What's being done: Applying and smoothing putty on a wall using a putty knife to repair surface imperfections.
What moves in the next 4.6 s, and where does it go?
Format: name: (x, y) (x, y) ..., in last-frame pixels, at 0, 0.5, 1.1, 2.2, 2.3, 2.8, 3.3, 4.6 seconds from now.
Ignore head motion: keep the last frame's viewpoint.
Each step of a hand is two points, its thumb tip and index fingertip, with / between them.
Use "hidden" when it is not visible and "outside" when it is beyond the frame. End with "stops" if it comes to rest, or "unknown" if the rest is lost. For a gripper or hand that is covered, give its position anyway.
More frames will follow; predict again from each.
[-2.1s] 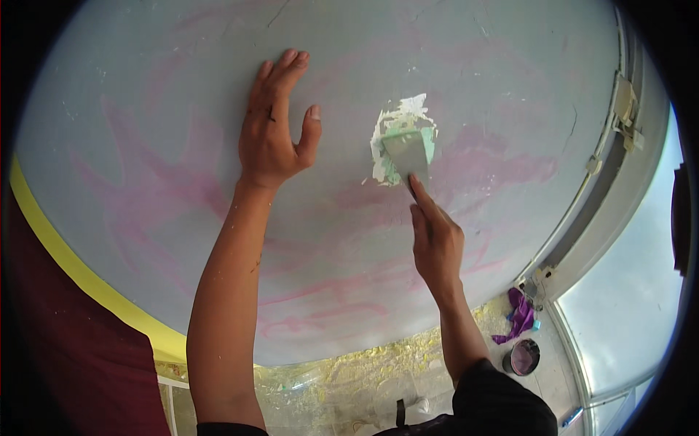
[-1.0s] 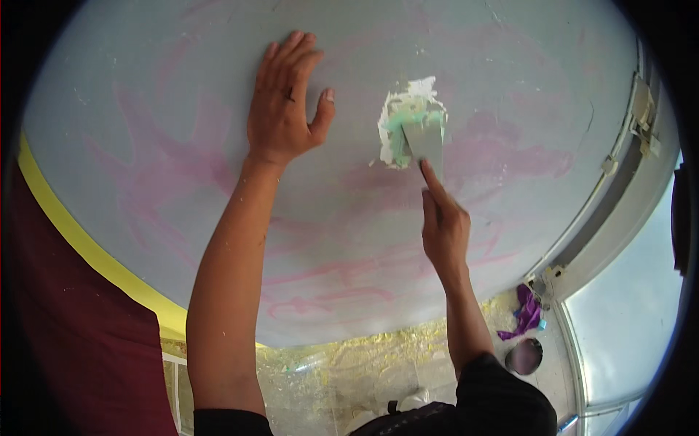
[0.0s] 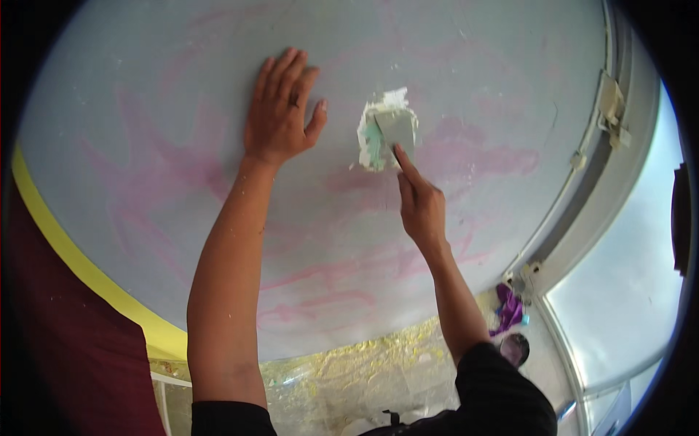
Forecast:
metal putty knife with wooden handle: (401, 144) (401, 139) (402, 132) (421, 153) (408, 167) (423, 132) (412, 160) (453, 78)
left hand: (321, 99)/(315, 69) (317, 93)/(315, 65) (319, 91)/(316, 64) (335, 99)/(327, 73) stops
right hand: (405, 177)/(401, 146) (403, 172)/(397, 140) (404, 165)/(395, 136) (413, 188)/(415, 160) (409, 194)/(411, 167) (419, 168)/(422, 139) (412, 194)/(412, 165) (447, 113)/(450, 87)

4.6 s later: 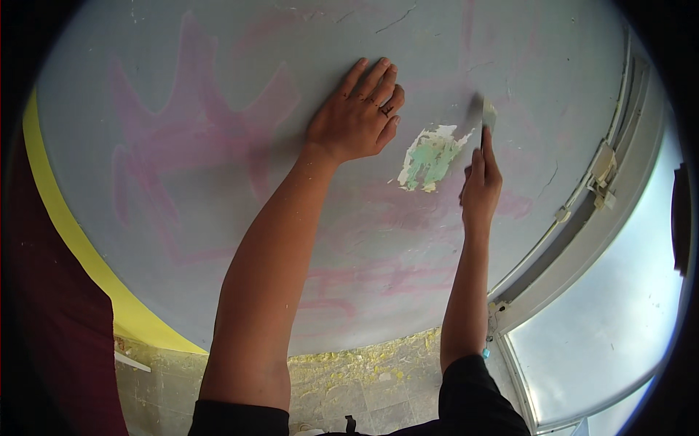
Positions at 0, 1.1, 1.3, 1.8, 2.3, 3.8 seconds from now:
metal putty knife with wooden handle: (487, 128) (469, 134) (451, 174) (448, 163) (463, 154) (459, 152)
right hand: (476, 155)/(482, 134) (459, 163)/(467, 139) (439, 202)/(447, 177) (439, 195)/(444, 168) (449, 186)/(457, 158) (450, 185)/(455, 159)

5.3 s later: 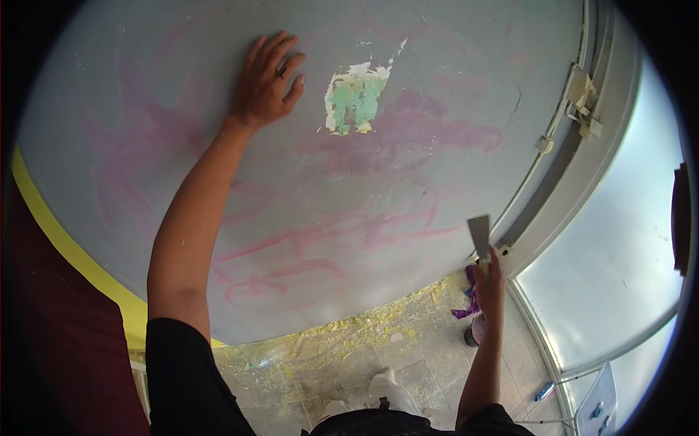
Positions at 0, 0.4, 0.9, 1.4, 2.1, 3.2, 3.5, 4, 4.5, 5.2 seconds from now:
metal putty knife with wooden handle: (483, 246) (405, 199) (393, 176) (375, 138) (357, 130) (367, 137) (363, 142) (360, 140) (369, 140) (367, 137)
left hand: (302, 75)/(304, 56) (405, 245)/(415, 214) (404, 187)/(409, 174) (395, 145)/(386, 145) (382, 124)/(374, 136) (383, 134)/(375, 139) (382, 139)/(370, 147) (380, 136)/(366, 146) (388, 139)/(376, 147) (387, 139)/(373, 145)
right hand: (477, 266)/(492, 247) (420, 216)/(417, 208) (418, 189)/(418, 172) (405, 154)/(400, 147) (390, 147)/(393, 133) (388, 153)/(392, 144) (384, 160)/(390, 153) (379, 159)/(383, 150) (392, 158)/(396, 153) (385, 156)/(391, 150)

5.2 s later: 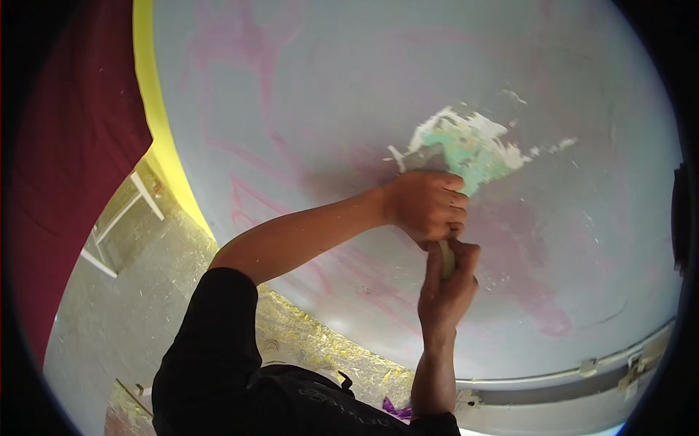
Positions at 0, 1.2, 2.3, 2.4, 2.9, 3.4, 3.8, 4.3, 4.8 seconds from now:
metal putty knife with wooden handle: (437, 209) (444, 210) (437, 208) (442, 210) (441, 217) (449, 224) (430, 204) (429, 201) (435, 197)
left hand: (456, 229)/(435, 223) (448, 239)/(451, 227) (441, 235)/(439, 226) (445, 240)/(441, 230) (443, 244)/(441, 235) (461, 253)/(454, 246) (435, 213)/(432, 206) (432, 218)/(427, 206) (439, 216)/(438, 205)
right hand: (434, 246)/(446, 245) (440, 247)/(453, 244) (438, 245)/(452, 246) (439, 248)/(453, 246) (442, 252)/(454, 252) (449, 259)/(458, 266) (429, 234)/(443, 234) (428, 234)/(439, 235) (438, 228)/(447, 232)

